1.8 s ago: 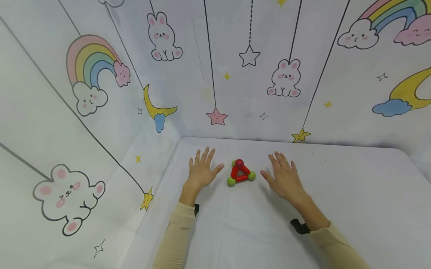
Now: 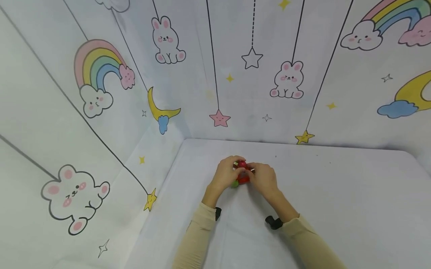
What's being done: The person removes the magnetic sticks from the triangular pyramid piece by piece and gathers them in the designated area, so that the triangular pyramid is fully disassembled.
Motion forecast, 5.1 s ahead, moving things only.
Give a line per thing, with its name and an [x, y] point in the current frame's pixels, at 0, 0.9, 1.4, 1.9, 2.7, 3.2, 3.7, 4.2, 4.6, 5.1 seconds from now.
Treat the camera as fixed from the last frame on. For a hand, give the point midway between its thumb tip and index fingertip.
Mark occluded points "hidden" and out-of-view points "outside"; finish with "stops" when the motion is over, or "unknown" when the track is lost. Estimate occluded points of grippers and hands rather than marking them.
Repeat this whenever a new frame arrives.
red magnetic ball: [242, 164] [225, 158] [219, 162] [219, 169] stops
red magnetic stick: hidden [231, 160] [227, 162] [227, 166] [227, 166] [227, 166] [225, 167] stops
red magnetic stick: [247, 168] [256, 166] [261, 171] [263, 175] stops
left hand: [247, 166] [229, 159] [221, 162] [219, 168] stops
right hand: [247, 169] [260, 166] [269, 172] [272, 177] [256, 165] [231, 165] [223, 165] [222, 167] stops

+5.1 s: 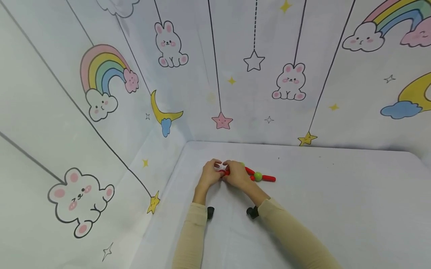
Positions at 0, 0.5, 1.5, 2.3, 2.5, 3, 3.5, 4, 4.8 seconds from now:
red magnetic ball: [222, 173] [214, 170] [211, 163] [209, 158] stops
red magnetic stick: [227, 171] [230, 171] [233, 172] [236, 171] [236, 171] [236, 170] [235, 171] [237, 172] [240, 170]
red magnetic stick: [269, 178] [271, 177] [273, 178] [276, 177] [276, 177] [275, 177] [273, 177] [275, 181] [279, 188]
left hand: [224, 169] [216, 167] [213, 159] [209, 155] [209, 155] [207, 155] [225, 166] [234, 173] [232, 172]
right hand: [224, 172] [226, 172] [230, 172] [243, 173] [243, 173] [242, 176] [239, 179] stops

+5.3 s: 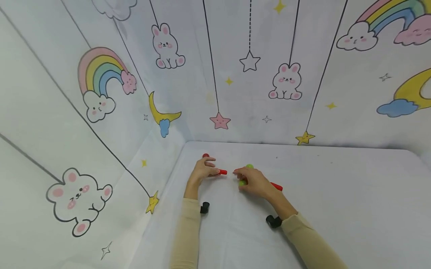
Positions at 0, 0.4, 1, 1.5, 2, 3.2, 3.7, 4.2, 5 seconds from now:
red magnetic stick: [222, 172] [208, 165] [205, 166] [205, 166] hidden [205, 165] stops
red magnetic stick: [238, 170] [238, 170] [239, 171] [239, 171] [239, 171] [239, 171] [239, 170] [234, 171] [211, 169]
left hand: [218, 166] [204, 159] [201, 161] [201, 160] [213, 158] [237, 167] [235, 166] [229, 165] [206, 163]
right hand: [238, 182] [239, 183] [239, 185] [241, 178] [252, 164] [249, 164] [249, 165] [244, 167] [245, 168]

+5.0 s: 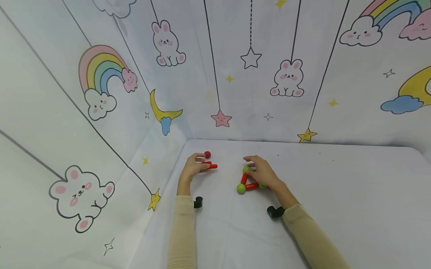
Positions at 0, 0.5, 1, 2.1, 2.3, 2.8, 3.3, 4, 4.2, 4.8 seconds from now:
green magnetic ball: [241, 188] [241, 189] [241, 188] [254, 192] stops
green magnetic ball: [246, 170] [246, 170] [246, 169] [242, 176] [243, 174] [242, 173] [234, 167] [221, 153] stops
red magnetic stick: [244, 179] [244, 179] [244, 179] [247, 185] stops
left hand: [208, 161] [202, 163] [201, 162] [240, 169] [244, 170] [244, 169] [235, 162] [220, 149] stops

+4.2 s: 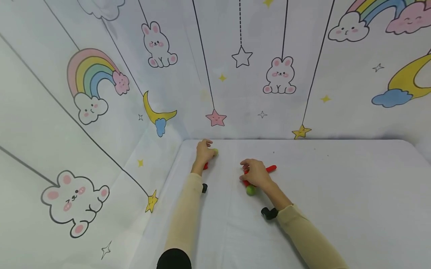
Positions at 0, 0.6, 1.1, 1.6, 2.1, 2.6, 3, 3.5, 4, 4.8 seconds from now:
red magnetic stick: [246, 183] [245, 181] [245, 181] [245, 181] [243, 182] [241, 183] [240, 183] [239, 184] [238, 184] [210, 173]
left hand: [214, 148] [213, 148] [214, 147] [231, 161] [244, 171] [242, 172] [238, 173] [238, 175] [237, 175] [208, 168]
right hand: [241, 172] [246, 168] [248, 173] [246, 178] [244, 181] [244, 181] [244, 181] [245, 182] stops

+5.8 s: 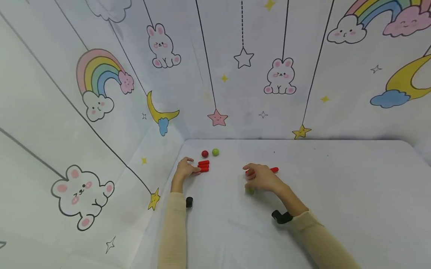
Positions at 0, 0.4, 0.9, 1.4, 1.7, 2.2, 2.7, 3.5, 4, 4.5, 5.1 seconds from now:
red magnetic stick: [250, 173] [250, 173] [250, 173] [250, 173] [251, 174] [249, 175] [249, 175] [247, 175] [226, 169] [209, 170] [203, 172]
left hand: [197, 165] [196, 164] [196, 159] [224, 160] [239, 163] [250, 169] [248, 170] [243, 168] [221, 163] [203, 164] [197, 168]
right hand: [246, 178] [261, 169] [262, 168] [261, 168] [261, 169] [258, 171] stops

